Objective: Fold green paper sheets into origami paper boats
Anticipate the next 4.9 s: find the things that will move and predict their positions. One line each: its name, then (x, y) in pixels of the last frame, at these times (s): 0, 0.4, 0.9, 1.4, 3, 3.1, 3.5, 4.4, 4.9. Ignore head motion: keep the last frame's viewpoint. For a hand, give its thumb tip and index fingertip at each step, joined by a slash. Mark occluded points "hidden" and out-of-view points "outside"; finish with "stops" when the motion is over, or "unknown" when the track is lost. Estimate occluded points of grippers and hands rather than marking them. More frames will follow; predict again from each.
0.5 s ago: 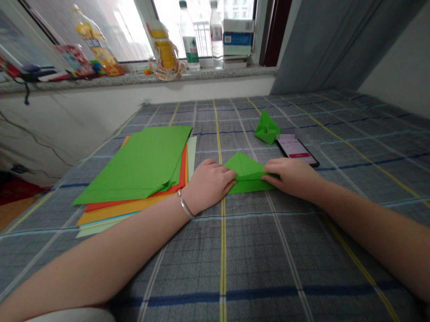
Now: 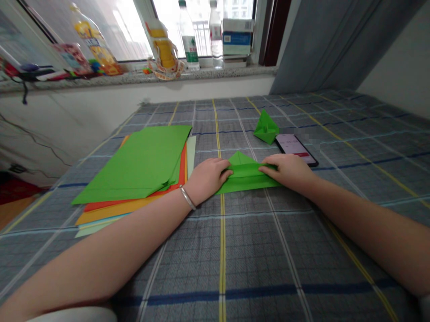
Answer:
left hand: (232, 173)/(228, 171) (230, 173)/(227, 169) (235, 181)/(248, 176) (240, 191)/(252, 177) unknown
right hand: (259, 168)/(261, 167) (258, 170)/(261, 169) (259, 169)/(261, 168) (276, 161)/(263, 153) (274, 174)/(277, 182) (277, 173)/(279, 183) (287, 173)/(286, 183) (288, 163)/(283, 166) (265, 167)/(261, 154)

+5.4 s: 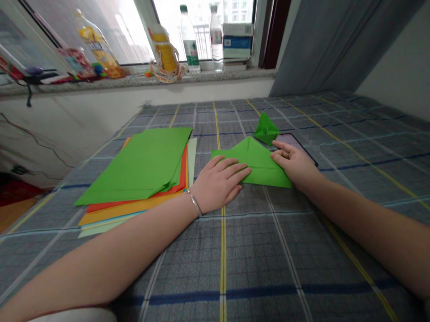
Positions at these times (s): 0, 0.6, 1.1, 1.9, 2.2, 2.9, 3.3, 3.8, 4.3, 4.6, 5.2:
green paper sheet being folded: (253, 163) (246, 155) (250, 150) (254, 163) (250, 160) (249, 165) (249, 175) (249, 179) (245, 179) (244, 178) (244, 173)
left hand: (241, 186)/(251, 171) (247, 188)/(252, 164) (246, 189)/(255, 163) (230, 177)/(249, 175) (221, 160)/(234, 157) (221, 160)/(219, 147) (226, 169)/(226, 161) (226, 173)/(229, 166) (230, 177)/(237, 174) (238, 188)/(246, 181) (243, 196)/(247, 183)
right hand: (269, 156)/(268, 144) (259, 163)/(254, 159) (252, 175)/(245, 164) (262, 163)/(269, 137) (268, 158)/(268, 155) (270, 159)/(273, 151) (267, 166)/(269, 163) (267, 169)/(265, 166) (264, 176)/(253, 175) (256, 200)/(244, 181) (257, 189)/(247, 184)

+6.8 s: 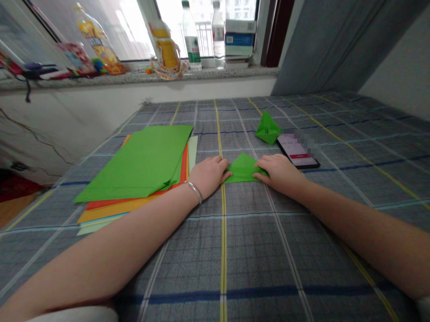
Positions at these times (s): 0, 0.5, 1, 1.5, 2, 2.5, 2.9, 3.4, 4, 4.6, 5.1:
left hand: (230, 173)/(223, 170) (225, 173)/(225, 167) (242, 187)/(255, 185) (243, 196)/(254, 183) (245, 198)/(256, 179) (245, 197)/(255, 182) (243, 195)/(254, 183) (242, 194)/(254, 183) (242, 194)/(254, 183) (240, 190)/(246, 184) (232, 188)/(234, 187)
right hand: (253, 175)/(257, 170) (253, 175)/(257, 171) (254, 174)/(257, 169) (279, 166)/(271, 162) (269, 180)/(259, 181) (267, 184)/(259, 184) (278, 180)/(268, 184) unknown

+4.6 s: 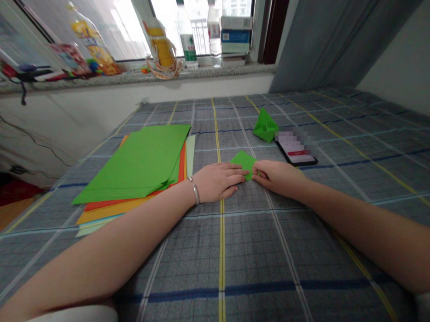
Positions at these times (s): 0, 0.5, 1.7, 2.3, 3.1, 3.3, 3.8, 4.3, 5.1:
left hand: (238, 188)/(244, 183) (230, 186)/(232, 185) (215, 174)/(218, 167) (222, 164)/(224, 173) (224, 180)/(231, 174) (222, 166)/(229, 170) (233, 183)/(241, 175) (236, 179)/(242, 174) (232, 173)/(227, 173)
right hand: (255, 177)/(259, 178) (255, 178)/(259, 180) (255, 179)/(251, 167) (260, 174)/(258, 171) (259, 176)/(260, 174) (260, 169)/(261, 161) (258, 174)/(254, 170) (254, 171)/(256, 174) (267, 166)/(266, 168)

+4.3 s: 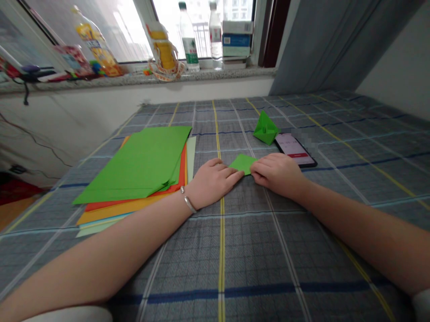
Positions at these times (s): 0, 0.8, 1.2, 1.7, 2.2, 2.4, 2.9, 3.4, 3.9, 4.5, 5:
green paper sheet being folded: (243, 165) (243, 164) (242, 162) (240, 164) (243, 162) (243, 161) (244, 165) (245, 164) (248, 162) (256, 167) (255, 167)
left hand: (237, 181)/(243, 175) (232, 174)/(227, 175) (228, 172)/(224, 173) (231, 173)/(227, 173) (222, 170)/(220, 170) (219, 170)/(218, 169) (214, 171)/(211, 172) (224, 174)/(221, 163) (221, 171)/(217, 169) (231, 182)/(236, 180) (231, 182)/(234, 171)
right hand: (254, 173)/(256, 176) (267, 168)/(266, 169) (276, 162)/(275, 163) (257, 173)/(248, 165) (265, 169)/(257, 163) (269, 167)/(262, 161) (269, 173)/(264, 169) (262, 170)/(260, 151) (264, 167)/(262, 149) (276, 161)/(272, 162) (271, 165)/(271, 166)

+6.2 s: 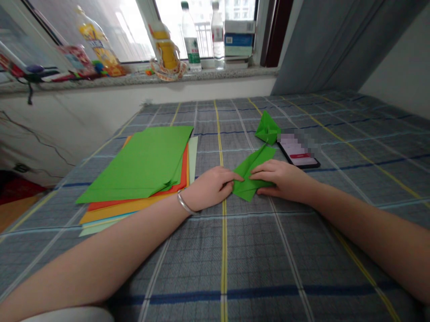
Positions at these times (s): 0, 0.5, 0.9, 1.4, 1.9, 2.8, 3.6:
left hand: (232, 183)/(243, 181) (235, 190)/(240, 186) (233, 192)/(235, 193) (230, 192)/(236, 191) (233, 193)/(243, 192) (233, 195)/(237, 198) (231, 195)/(237, 199)
right hand: (258, 192)/(251, 181) (256, 194)/(251, 188) (251, 196)/(250, 192) (247, 189)/(252, 189) (249, 187)/(253, 189) (252, 189)/(245, 195) (254, 192)/(245, 195)

